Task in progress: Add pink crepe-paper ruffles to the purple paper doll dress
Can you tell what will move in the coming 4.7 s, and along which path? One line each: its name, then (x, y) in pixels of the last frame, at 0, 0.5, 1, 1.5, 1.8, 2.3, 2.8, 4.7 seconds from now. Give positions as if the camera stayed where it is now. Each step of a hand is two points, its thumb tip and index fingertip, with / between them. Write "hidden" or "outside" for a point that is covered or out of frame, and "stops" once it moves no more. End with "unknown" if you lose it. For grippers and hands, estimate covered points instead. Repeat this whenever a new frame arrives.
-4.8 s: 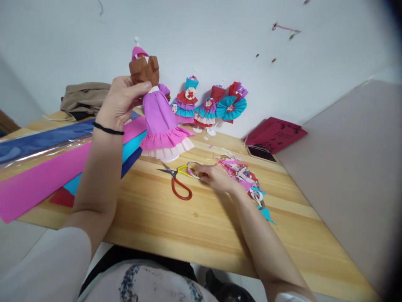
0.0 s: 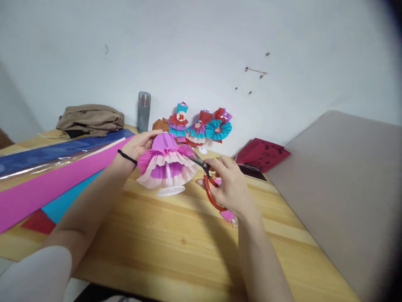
purple paper doll dress with pink ruffles on a stand: (165, 151) (165, 153) (164, 152) (164, 151) (162, 149) (164, 145) (169, 147) (174, 160)
scissors with red and yellow handles: (208, 174) (206, 176) (208, 174) (208, 176) (210, 176) (236, 167) (225, 168) (215, 173)
left hand: (166, 133)/(169, 135) (167, 133)/(166, 134) (166, 134)/(164, 133) (164, 134)/(162, 133) (162, 130)/(160, 130) (163, 124)/(161, 123) (169, 126)/(167, 125) (173, 142)/(172, 141)
right hand: (196, 176)/(201, 166) (194, 178)/(198, 168) (196, 176)/(201, 168) (200, 175)/(203, 170) (199, 177)/(203, 172) (222, 163)/(230, 166) (209, 170)/(212, 161) (217, 164)/(204, 163)

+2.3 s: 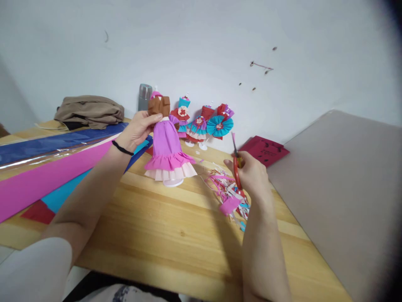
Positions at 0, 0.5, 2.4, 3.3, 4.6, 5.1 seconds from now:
purple paper doll dress with pink ruffles on a stand: (165, 139) (170, 141) (175, 155) hidden hidden (160, 104)
scissors with red and yellow handles: (237, 163) (226, 163) (217, 168) (216, 169) (228, 164) (199, 176)
left hand: (165, 117)/(163, 116) (171, 119)/(169, 118) (174, 136)/(173, 136) unknown
right hand: (223, 159)/(230, 162) (211, 165)/(214, 156) (219, 159)/(206, 157) (212, 160)/(208, 162) (217, 164)/(211, 161) (206, 172)/(184, 176)

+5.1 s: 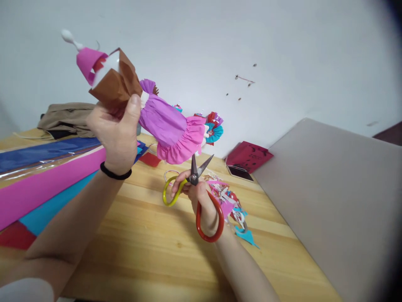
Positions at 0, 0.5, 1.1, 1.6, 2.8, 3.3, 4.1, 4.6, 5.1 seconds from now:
scissors with red and yellow handles: (193, 185) (195, 180) (190, 180) (190, 180) (187, 182) stops
left hand: (136, 96)/(136, 102) (143, 100)/(141, 106) (144, 102)/(139, 108) (144, 104)/(137, 106) (143, 104)/(140, 108) (148, 106)/(137, 110) (148, 108)/(138, 109) (145, 103)/(140, 109) (149, 103)/(142, 110)
right hand: (201, 181)/(179, 185) (202, 175)/(179, 177) (190, 173)/(175, 179) (190, 172)/(177, 180) (189, 177)/(175, 182) (187, 173)/(175, 182) (185, 173)/(175, 182) (190, 177)/(174, 182) (191, 174)/(174, 181)

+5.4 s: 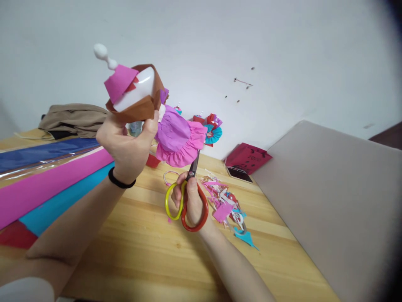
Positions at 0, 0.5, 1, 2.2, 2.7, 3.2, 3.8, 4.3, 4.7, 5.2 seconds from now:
purple paper doll dress with pink ruffles on a stand: (165, 121) (155, 127) (155, 148) hidden hidden (171, 168) (170, 169) (170, 166) (171, 167) (172, 170)
scissors with red and yellow handles: (190, 180) (184, 182) (186, 202) (194, 208) (190, 209) (189, 211) (190, 210) (189, 210) (188, 210) (185, 212)
left hand: (157, 106)/(148, 115) (154, 109)/(151, 110) (163, 126)/(154, 133) unknown
right hand: (192, 175)/(177, 183) (187, 172)/(176, 182) (182, 216)/(175, 207) (191, 223)/(184, 218) (188, 227)/(186, 222) (188, 232)/(191, 224) (186, 232)/(189, 220) (187, 230)/(186, 217) (185, 230)/(184, 218) (181, 230)/(186, 223)

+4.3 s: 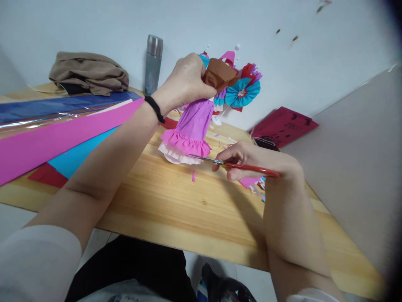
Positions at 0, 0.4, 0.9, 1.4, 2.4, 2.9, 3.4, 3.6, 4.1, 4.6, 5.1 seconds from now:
purple paper doll dress with pink ruffles on a stand: (198, 115) (199, 117) (201, 121) (200, 121) (200, 119) (201, 123) stops
left hand: (209, 95)/(201, 98) (209, 93)/(204, 98) (216, 98)/(207, 103) (215, 98)/(208, 102) (214, 98)/(216, 91) (219, 95)/(217, 92) (214, 90)/(213, 80) (215, 86)/(213, 80) (215, 93)/(215, 83) (218, 94)/(217, 79) (217, 94)/(218, 84)
right hand: (224, 181)/(216, 174) (222, 181)/(213, 175) (217, 180)/(216, 179) (219, 182)/(220, 180) (219, 180)/(215, 175) (218, 178)/(219, 178) (218, 177)/(217, 177) (218, 176)/(218, 177) (219, 176)/(226, 178) (218, 177)/(224, 178) (217, 178)/(222, 178)

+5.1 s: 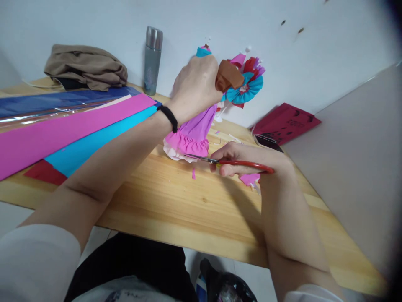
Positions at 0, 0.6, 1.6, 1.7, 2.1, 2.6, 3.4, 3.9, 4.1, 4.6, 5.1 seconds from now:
scissors with red and yellow handles: (219, 162) (219, 162) (215, 160) (213, 160) (213, 160) (213, 159) (213, 159) (212, 162) (212, 160) stops
left hand: (219, 88)/(219, 78) (215, 86)/(216, 75) (217, 81)/(218, 72) (214, 83)/(216, 74) (215, 83)/(218, 76) (212, 84)/(217, 80) (218, 81)/(220, 81) stops
right hand: (219, 175)/(223, 176) (217, 178)/(221, 176) (209, 171)/(221, 173) (209, 171)/(221, 172) (210, 172)/(218, 173) (209, 172)/(222, 172) (205, 173)/(224, 173) (209, 180)/(207, 175) (206, 172)/(212, 175) (200, 167)/(213, 174) (202, 170)/(219, 171)

